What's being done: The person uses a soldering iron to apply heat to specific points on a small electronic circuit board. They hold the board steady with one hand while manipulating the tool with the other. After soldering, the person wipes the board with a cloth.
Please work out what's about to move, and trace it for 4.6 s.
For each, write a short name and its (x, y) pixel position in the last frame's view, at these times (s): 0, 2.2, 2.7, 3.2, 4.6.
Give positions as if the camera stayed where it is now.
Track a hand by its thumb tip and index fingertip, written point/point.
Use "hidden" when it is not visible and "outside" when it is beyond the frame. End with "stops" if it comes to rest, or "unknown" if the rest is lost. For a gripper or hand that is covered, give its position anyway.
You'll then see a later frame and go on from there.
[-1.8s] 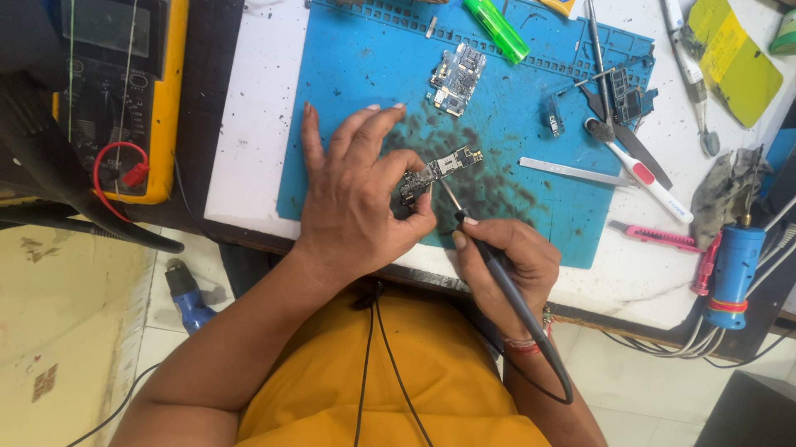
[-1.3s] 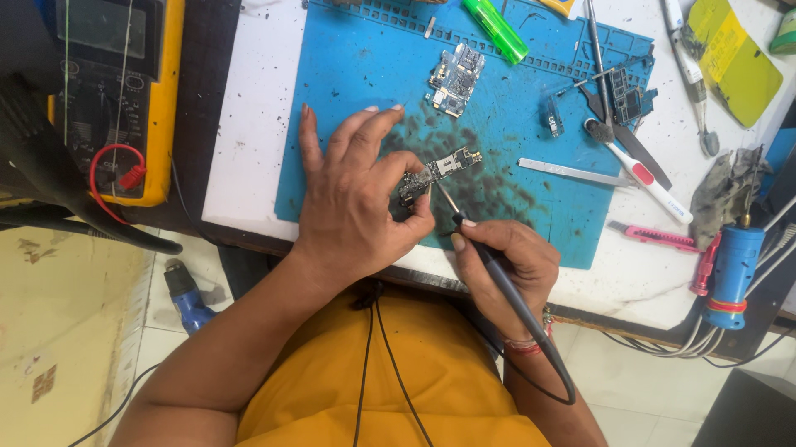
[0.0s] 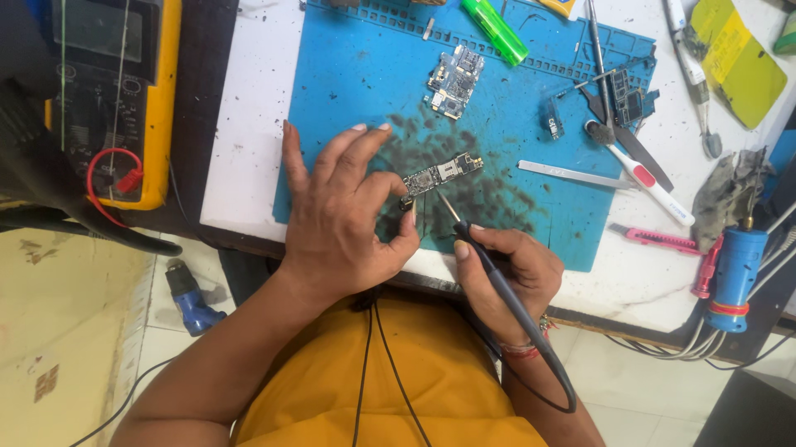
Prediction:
narrow dark circuit board: (439, 175) (510, 198) (510, 198) (510, 198) (502, 176)
left hand: (413, 217)/(393, 198) (393, 291)/(465, 246) (346, 245)/(356, 207) (380, 290)/(357, 253) (465, 217)/(469, 174)

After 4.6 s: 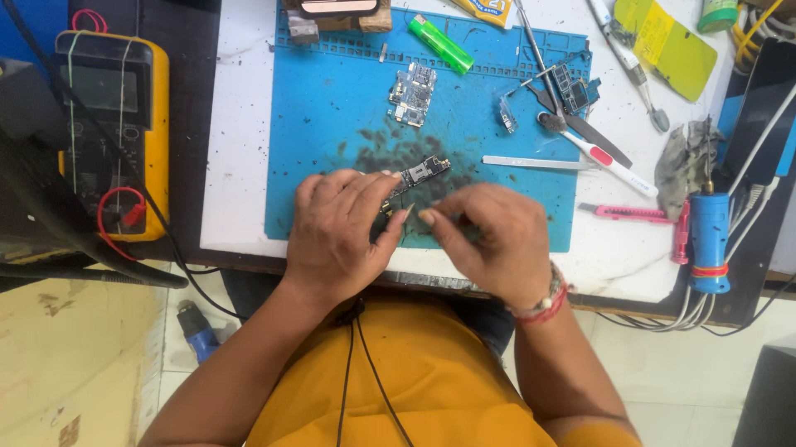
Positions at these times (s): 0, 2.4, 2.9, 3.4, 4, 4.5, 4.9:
narrow dark circuit board: (418, 174) (399, 167) (398, 169) (401, 180) stops
metal tweezers: (535, 163) hidden hidden hidden (510, 261) (453, 252) hidden
left hand: (400, 216)/(393, 177) (365, 186)/(339, 208) (365, 189)/(339, 208) (351, 188)/(317, 148) (431, 257)/(446, 240) (425, 248)/(423, 244) (422, 273)/(423, 265)
right hand: (431, 214)/(448, 216) outside unknown

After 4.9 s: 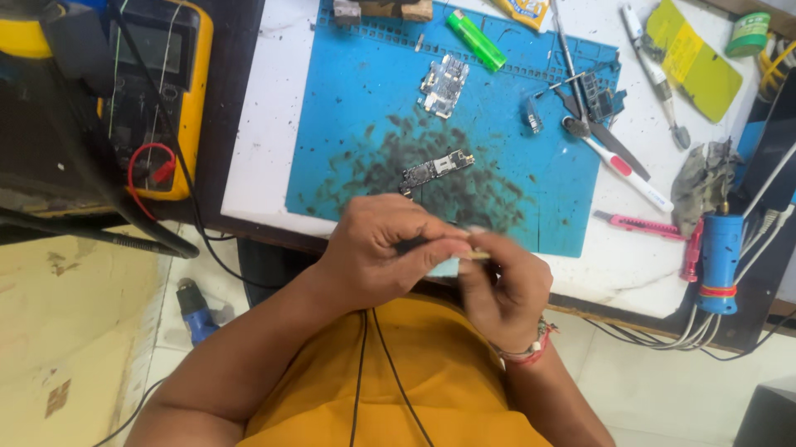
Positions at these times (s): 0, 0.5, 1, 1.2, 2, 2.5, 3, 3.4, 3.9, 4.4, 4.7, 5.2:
narrow dark circuit board: (437, 169) (437, 169) (437, 169) (437, 169) (437, 169) (452, 161) stops
metal tweezers: hidden hidden hidden hidden (556, 278) (509, 273) (501, 269) (501, 268) (479, 271) stops
light blue cloth: (445, 267) (449, 256) (430, 267) (437, 266) (520, 236) (480, 223) (473, 218) (474, 217) (452, 214) (449, 216) (455, 210) (456, 211)
left hand: (458, 250)/(460, 243) (453, 257)/(462, 239) (430, 266)/(438, 265) (430, 288)/(429, 283) (409, 211)/(391, 162) (427, 206)/(423, 177) (427, 204)/(424, 181) (426, 206)/(423, 184) stops
right hand: (465, 253)/(475, 238) (455, 267)/(444, 255) (461, 281)/(450, 252) (448, 289)/(431, 244) (498, 213)/(501, 198) (460, 205)/(470, 198) (452, 204)/(465, 195) (460, 214)/(463, 197) (456, 226)/(450, 202) stops

